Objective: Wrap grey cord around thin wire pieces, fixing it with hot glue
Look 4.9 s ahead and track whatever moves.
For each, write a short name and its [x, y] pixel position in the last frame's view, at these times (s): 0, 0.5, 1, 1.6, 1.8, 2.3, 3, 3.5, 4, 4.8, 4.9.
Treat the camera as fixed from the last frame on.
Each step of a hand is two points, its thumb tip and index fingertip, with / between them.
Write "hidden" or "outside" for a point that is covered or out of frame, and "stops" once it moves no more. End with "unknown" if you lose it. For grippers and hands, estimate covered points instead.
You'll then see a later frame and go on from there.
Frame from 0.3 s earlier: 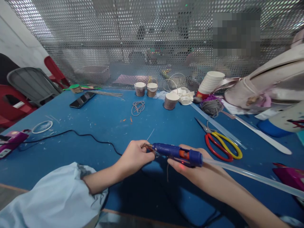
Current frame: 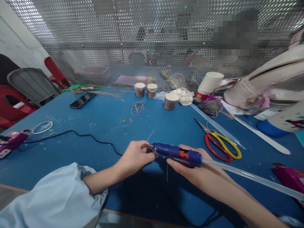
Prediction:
blue hot glue gun: [177, 153] [179, 155] [179, 156] [189, 135] [181, 128] [182, 125] stops
length of grey cord: [167, 167] [167, 168] [168, 166] [171, 152] [172, 152] [172, 152] [166, 167] [169, 159] [171, 157] stops
left hand: [154, 155]/[153, 155] [154, 155]/[152, 155] [154, 154]/[153, 154] [152, 152]/[152, 153] [152, 153]/[152, 153] [152, 153]/[151, 153] [152, 152]/[151, 152] [151, 146]/[146, 144] [152, 142]/[146, 146] [150, 140]/[150, 147] [150, 140]/[151, 147]
right hand: [170, 158]/[180, 167] [170, 159]/[182, 167] [173, 161]/[182, 169] [179, 140]/[179, 148] [175, 130]/[175, 132] [181, 131]/[182, 129] [156, 153]/[155, 151] [163, 146]/[164, 149] [164, 143]/[165, 148] stops

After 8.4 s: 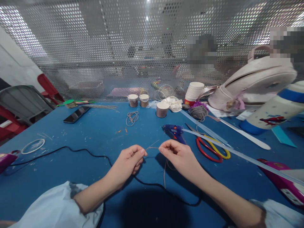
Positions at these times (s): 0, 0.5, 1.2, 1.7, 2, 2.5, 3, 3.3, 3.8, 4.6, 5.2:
blue hot glue gun: [174, 132] [174, 132] [174, 132] [174, 132] [174, 132] [174, 132] [174, 132] [174, 132] [174, 147] [170, 151] [171, 151]
thin wire piece: [142, 153] [142, 153] [142, 154] [142, 153] [142, 153] [137, 155] [133, 152] [135, 154] stops
length of grey cord: [166, 163] [166, 163] [166, 164] [166, 163] [166, 164] [165, 169] [161, 159] stops
left hand: [146, 149]/[145, 157] [147, 149]/[144, 156] [147, 150]/[148, 156] [147, 149]/[143, 156] [146, 148]/[143, 156] [144, 146]/[140, 151] [140, 141]/[137, 146] [144, 144]/[142, 148] stops
right hand: [160, 148]/[161, 153] [159, 149]/[160, 153] [159, 149]/[159, 154] [160, 149]/[160, 153] [159, 149]/[160, 153] [155, 154]/[157, 159] unknown

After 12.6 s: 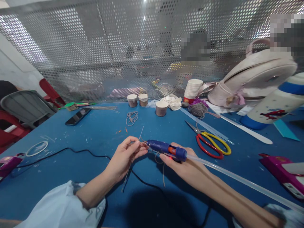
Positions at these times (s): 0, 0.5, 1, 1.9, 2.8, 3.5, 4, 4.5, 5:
blue hot glue gun: [167, 149] [168, 150] [171, 134] [167, 135] stops
thin wire piece: [134, 153] [133, 153] [131, 152] [137, 160] [137, 149] [137, 150] [137, 153] stops
length of grey cord: [159, 159] [159, 159] [159, 158] [158, 167] [156, 167] stops
left hand: [142, 141]/[140, 144] [141, 141]/[139, 143] [139, 138]/[138, 141] [145, 148]/[144, 151] [139, 147]/[139, 152] [143, 150]/[138, 152] [142, 151]/[140, 159] [144, 151]/[141, 154] [143, 151]/[142, 158]
right hand: [161, 154]/[168, 159] [161, 154]/[170, 160] [166, 138]/[166, 143] [145, 152]/[145, 149] [153, 150]/[159, 151] [152, 150]/[157, 151] stops

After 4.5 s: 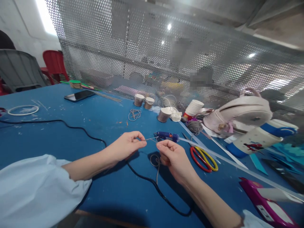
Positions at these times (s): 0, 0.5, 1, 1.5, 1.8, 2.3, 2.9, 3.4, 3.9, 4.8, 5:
blue hot glue gun: [167, 137] [167, 137] [167, 137] [167, 137] [167, 137] [167, 137] [167, 137] [167, 137] [168, 139] [170, 147] [169, 149]
thin wire piece: [142, 141] [142, 142] [142, 144] [142, 145] [143, 146] [138, 142] [138, 145] [135, 147] [135, 145] [139, 143] [139, 143]
length of grey cord: [156, 160] [156, 159] [156, 160] [157, 160] [159, 161] [161, 161] [162, 161] [158, 162] [168, 162] [163, 160] [164, 161]
right hand: [157, 144]/[159, 147] [157, 144]/[158, 148] [157, 143]/[158, 147] [156, 144]/[157, 147] [157, 144]/[158, 147] [158, 144]/[158, 148] [159, 146]/[159, 150] [153, 156]/[154, 161] [175, 146]/[178, 147] [166, 149]/[169, 155] [167, 151]/[168, 157]

